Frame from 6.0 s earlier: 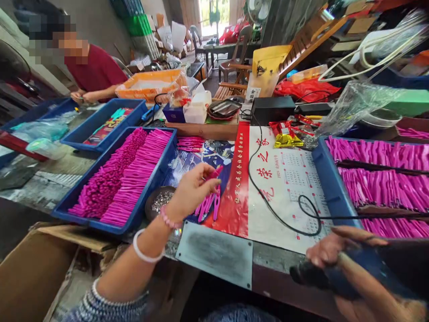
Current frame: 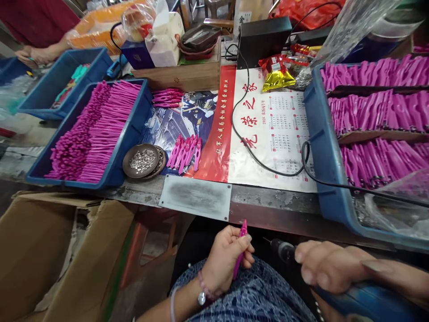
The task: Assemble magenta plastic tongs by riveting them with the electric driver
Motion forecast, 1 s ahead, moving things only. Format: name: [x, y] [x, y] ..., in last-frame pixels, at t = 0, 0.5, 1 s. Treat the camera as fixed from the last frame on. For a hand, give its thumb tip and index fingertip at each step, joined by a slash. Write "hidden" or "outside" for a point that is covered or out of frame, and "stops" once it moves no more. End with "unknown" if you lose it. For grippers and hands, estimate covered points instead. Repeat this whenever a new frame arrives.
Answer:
magenta plastic tongs: [240, 249] [242, 241] [237, 239]
blue and black corded electric driver: [355, 295] [327, 249] [257, 210]
left hand: [253, 232]/[247, 239] [251, 224]/[247, 233] [239, 216]/[246, 239]
right hand: [343, 270]/[330, 291] [267, 233]/[275, 218] [245, 223]/[243, 210]

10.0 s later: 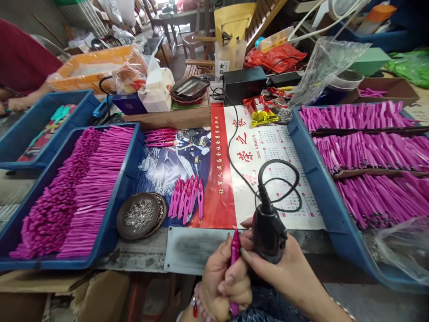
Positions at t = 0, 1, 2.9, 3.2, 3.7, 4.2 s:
magenta plastic tongs: [235, 264] [224, 255] [190, 213] [190, 224] [204, 240] [214, 236]
blue and black corded electric driver: [268, 233] [287, 220] [280, 196] stops
thin metal hand tool: hidden hidden [166, 70] [195, 223] [220, 243] [229, 238]
left hand: [231, 239]/[229, 275] [224, 232]/[234, 236] [185, 216]/[193, 219] [192, 217]/[196, 219] [205, 230]/[211, 235] [213, 228]/[226, 226]
right hand: [242, 247]/[246, 239] [295, 201]/[267, 204] [175, 83]/[179, 90] [208, 229]/[194, 217] [236, 254]/[213, 237] [243, 248]/[225, 240]

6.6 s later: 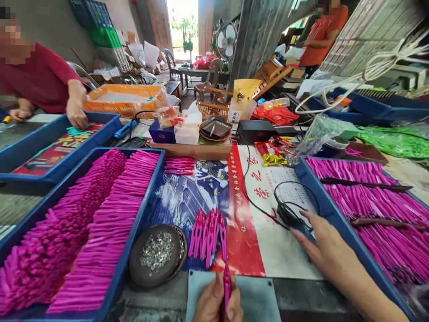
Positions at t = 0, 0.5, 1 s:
magenta plastic tongs: [227, 288] [250, 321] [252, 305]
blue and black corded electric driver: [305, 233] [330, 248] [393, 286]
left hand: [222, 279]/[239, 286] [241, 289]/[259, 292] [241, 273]/[252, 290]

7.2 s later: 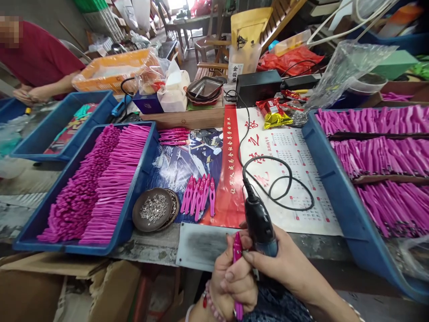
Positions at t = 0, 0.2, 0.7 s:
left hand: [232, 236]/[232, 272] [232, 236]/[242, 254] [233, 238]/[246, 250]

